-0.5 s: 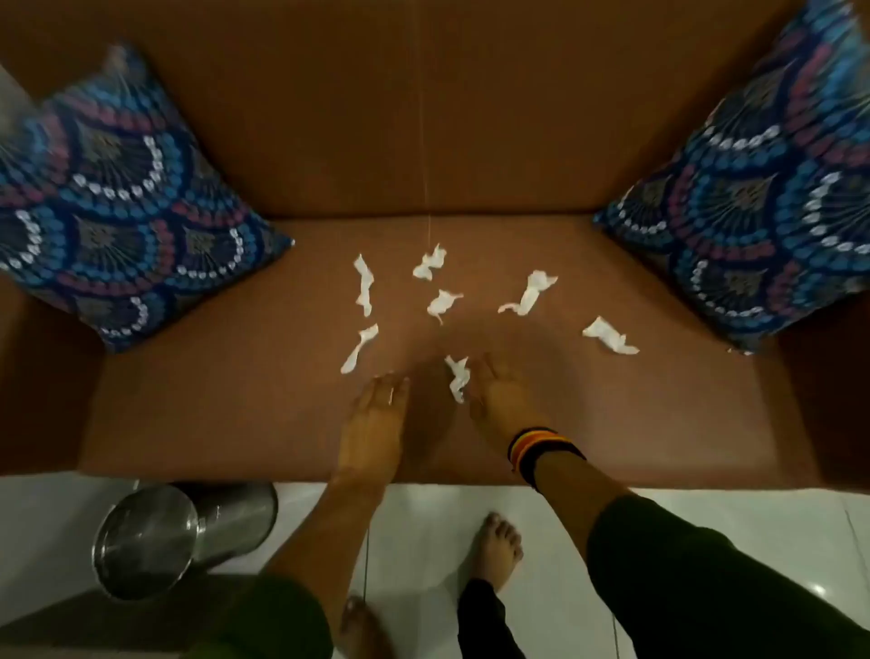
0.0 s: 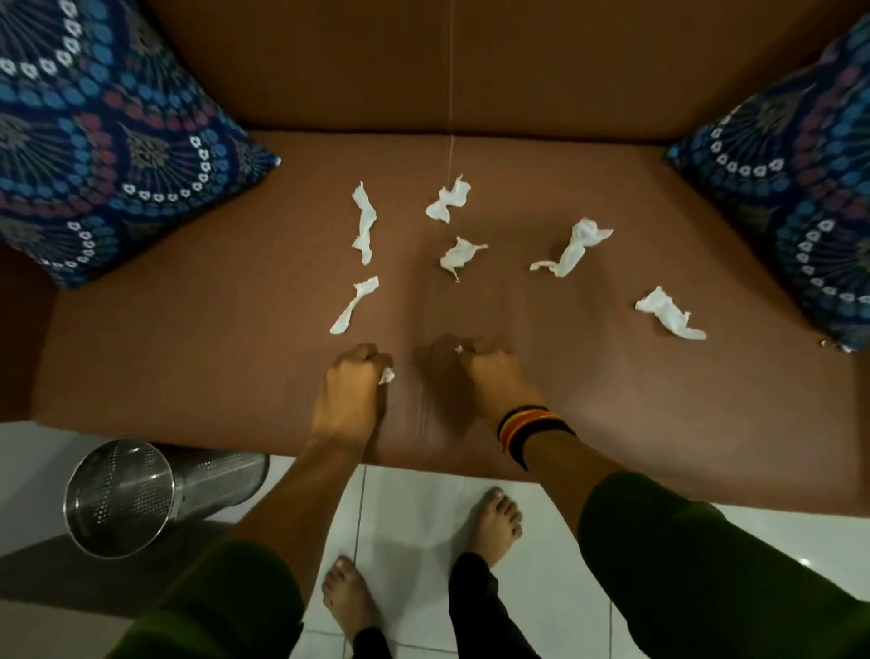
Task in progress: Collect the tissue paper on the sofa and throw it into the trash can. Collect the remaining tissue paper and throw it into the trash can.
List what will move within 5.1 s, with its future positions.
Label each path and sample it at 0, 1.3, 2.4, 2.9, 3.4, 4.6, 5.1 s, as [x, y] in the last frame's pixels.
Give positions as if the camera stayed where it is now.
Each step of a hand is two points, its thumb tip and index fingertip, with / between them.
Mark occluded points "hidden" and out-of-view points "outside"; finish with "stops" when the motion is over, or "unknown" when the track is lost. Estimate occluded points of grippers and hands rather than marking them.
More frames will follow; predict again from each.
long twisted white tissue: [364, 223] [364, 223] [364, 223] [363, 198] [524, 302] [80, 494] [100, 524]
small crumpled white tissue: [449, 198] [449, 198] [449, 198] [439, 210] [611, 324] [166, 413] [110, 494]
small white tissue wad: [461, 255] [110, 445] hidden hidden hidden hidden hidden
crumpled white tissue with tail: [576, 246] [576, 246] [576, 246] [576, 246] [576, 246] [112, 445] [118, 493]
wide crumpled white tissue: [669, 314] [669, 314] [669, 314] [669, 314] [669, 314] [190, 377] [118, 465]
thin twisted white tissue: [353, 304] [64, 494] hidden hidden hidden hidden hidden
twisted white tissue scrap: [459, 351] [110, 471] hidden hidden hidden hidden hidden
small white tissue scrap: [386, 376] [60, 517] hidden hidden hidden hidden hidden
left hand: [372, 380]/[379, 364] [29, 512]/[58, 494] [179, 343]/[173, 295] [367, 236]/[371, 201] [525, 281]/[552, 254] [41, 486]/[64, 487] [69, 525]/[86, 523]
right hand: [483, 368]/[463, 343] [132, 452]/[130, 459] [266, 361]/[271, 290] [439, 217]/[432, 200] [624, 322]/[638, 283] [171, 425]/[160, 414] [107, 501]/[103, 486]

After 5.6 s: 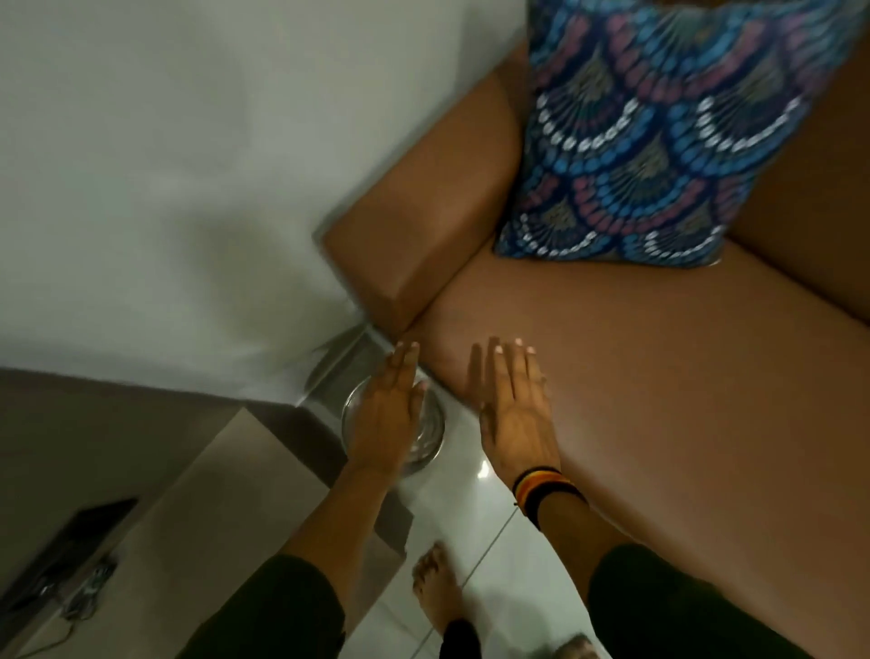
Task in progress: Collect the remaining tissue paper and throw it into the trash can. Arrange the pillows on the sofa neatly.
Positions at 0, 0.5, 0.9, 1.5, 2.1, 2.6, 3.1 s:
blue patterned pillow: [646, 129] [663, 127] [631, 139] [854, 261] [781, 246] [734, 242] [734, 242]
left hand: [425, 382]/[412, 345] [602, 200]/[553, 159] [634, 157]/[558, 137] outside/[814, 220] [863, 246]/[792, 194] outside outside
right hand: [490, 407]/[505, 346] [705, 189]/[758, 187] [760, 122]/[778, 128] outside outside outside outside

